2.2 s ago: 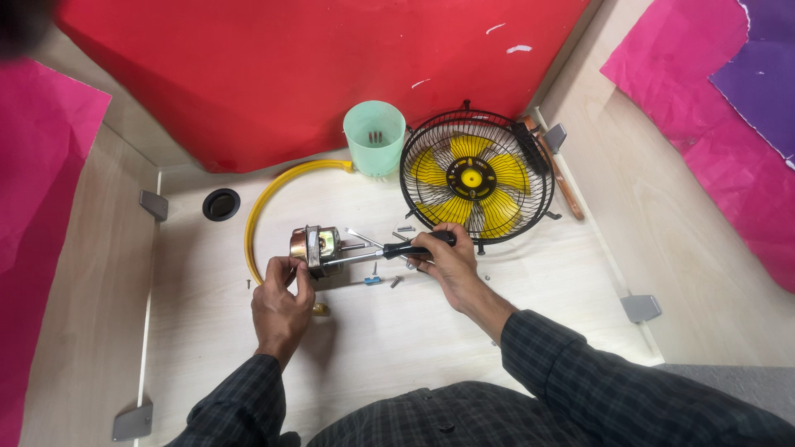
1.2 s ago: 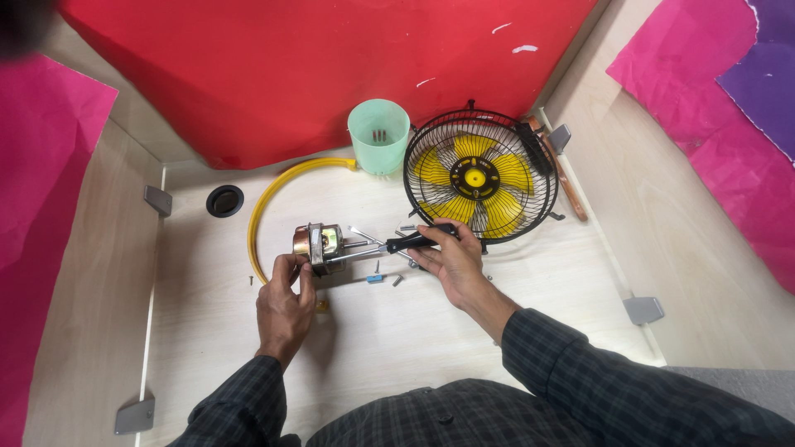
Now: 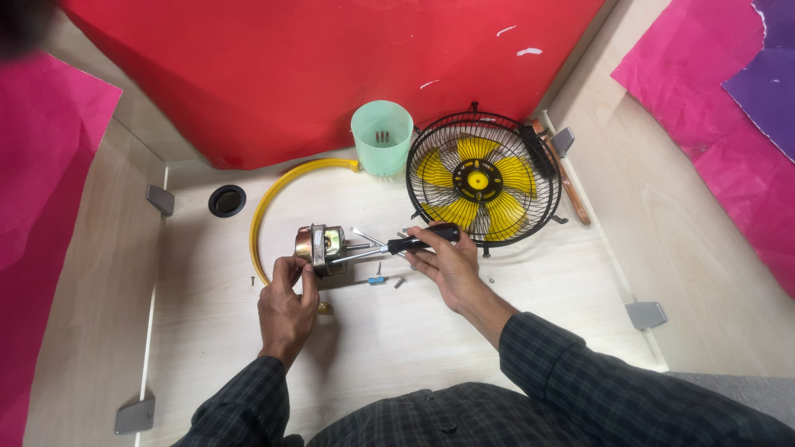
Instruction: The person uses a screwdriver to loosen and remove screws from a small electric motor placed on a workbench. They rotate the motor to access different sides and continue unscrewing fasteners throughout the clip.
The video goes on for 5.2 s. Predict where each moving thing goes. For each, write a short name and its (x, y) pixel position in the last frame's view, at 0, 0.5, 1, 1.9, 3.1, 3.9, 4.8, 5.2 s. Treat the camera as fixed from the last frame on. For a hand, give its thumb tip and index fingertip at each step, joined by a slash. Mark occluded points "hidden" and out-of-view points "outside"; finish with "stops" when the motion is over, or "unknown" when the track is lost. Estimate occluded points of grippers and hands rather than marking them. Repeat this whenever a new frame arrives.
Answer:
black-handled screwdriver: (399, 246) (398, 244) (398, 243) (391, 276) (373, 277) (390, 236) stops
left hand: (309, 270)/(306, 270) (310, 268)/(306, 270) (310, 270)/(306, 270) (314, 273)/(312, 271) (314, 273)/(306, 270) (333, 275)/(309, 270) (330, 269)/(310, 270) (322, 276)/(310, 270)
right hand: (415, 233)/(427, 230) (413, 231)/(426, 229) (413, 230)/(426, 229) (351, 244)/(357, 248) (350, 282)/(337, 262) (398, 198)/(394, 206) (424, 202)/(420, 210) (405, 216)/(409, 224)

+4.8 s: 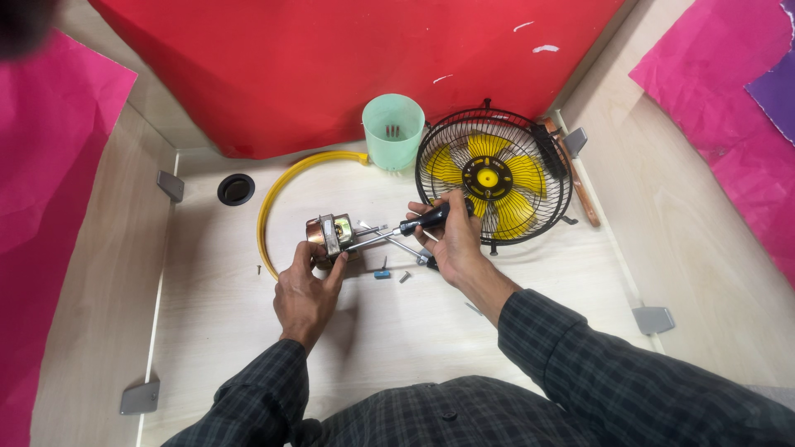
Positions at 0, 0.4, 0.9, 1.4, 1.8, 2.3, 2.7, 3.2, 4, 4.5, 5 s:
left hand: (344, 259)/(324, 259) (335, 266)/(324, 259) (343, 262)/(317, 247) (341, 263)/(321, 255) (341, 264)/(323, 257) (327, 259)/(323, 259) stops
right hand: (441, 196)/(437, 204) (421, 210)/(425, 217) (420, 232)/(435, 230) (436, 232)/(447, 224) (436, 230)/(452, 218) (436, 226)/(455, 214) (429, 208)/(443, 208) (425, 207)/(437, 204) (421, 204)/(430, 201) (420, 200)/(432, 196) (425, 206)/(436, 194)

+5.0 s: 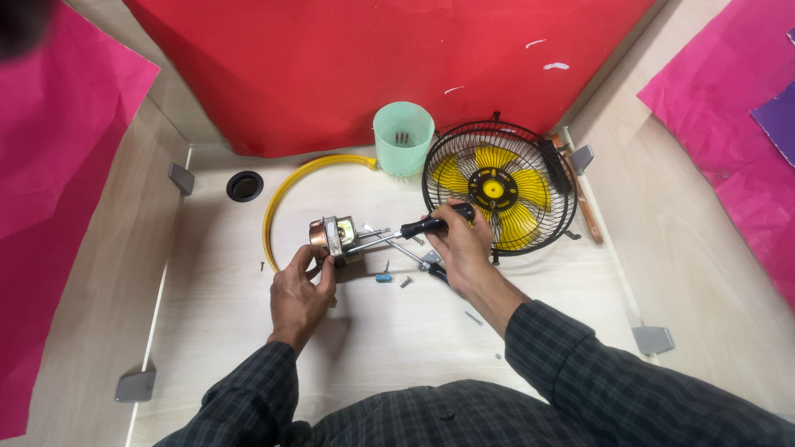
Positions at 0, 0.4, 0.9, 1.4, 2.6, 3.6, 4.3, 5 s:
black-handled screwdriver: (412, 228) (414, 232) (414, 230) (418, 232) (421, 231) (409, 239) (383, 279) (388, 276)
right hand: (434, 212)/(445, 202) (431, 213)/(445, 208) (430, 215)/(447, 214) (435, 220)/(451, 218) (441, 222)/(455, 217) (383, 206)/(378, 197) (358, 285)/(345, 258) (372, 284)/(356, 258)

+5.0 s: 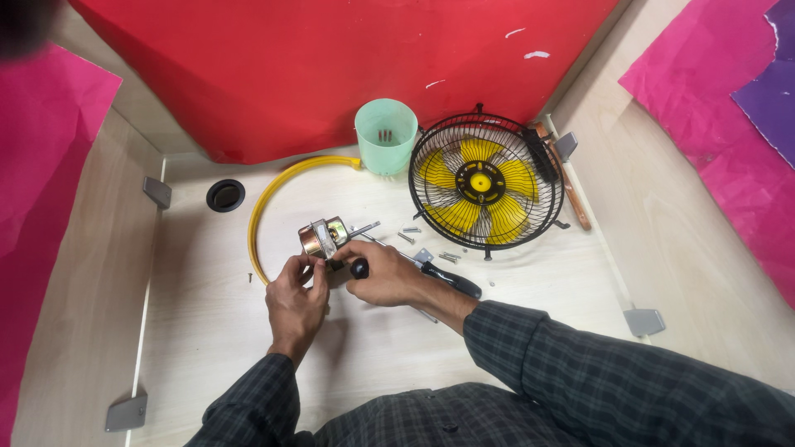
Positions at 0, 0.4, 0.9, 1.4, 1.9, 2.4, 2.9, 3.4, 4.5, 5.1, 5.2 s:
black-handled screwdriver: (375, 279) (363, 282) (364, 282) (366, 280) (366, 281) (370, 273) (402, 217) (409, 226) stops
left hand: (323, 264)/(320, 266) (328, 264)/(318, 259) (324, 265)/(319, 264) (326, 270)/(320, 266) (321, 264)/(316, 268) (322, 261)/(318, 267) (321, 263)/(317, 266) (333, 263)/(319, 264) (338, 254)/(314, 259) stops
right hand: (359, 288)/(341, 263) (361, 291)/(345, 245) (363, 295)/(343, 243) (363, 293)/(341, 241) (366, 295)/(341, 244) (354, 280)/(338, 260) (426, 193)/(447, 176) (434, 206)/(454, 195) stops

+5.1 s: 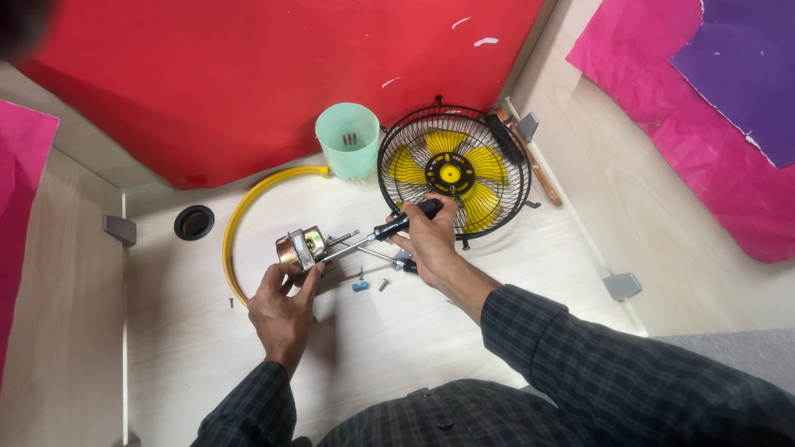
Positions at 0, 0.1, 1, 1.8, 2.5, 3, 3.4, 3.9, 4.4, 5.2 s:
black-handled screwdriver: (385, 230) (384, 230) (382, 231) (380, 230) (382, 230) (388, 225) (381, 230) (343, 280) (339, 292) (354, 294)
black-handled screwdriver: (407, 266) (407, 266) (407, 266) (407, 266) (407, 266) (407, 266) (407, 266) (407, 266) (407, 266) (448, 272)
right hand: (407, 207)/(423, 198) (406, 207)/(423, 198) (404, 209)/(420, 195) (402, 204)/(414, 195) (404, 202)/(416, 196) (403, 194)/(420, 177) (391, 189)/(396, 184) (342, 292)/(315, 282) (340, 303)/(320, 300) (370, 307)/(323, 257)

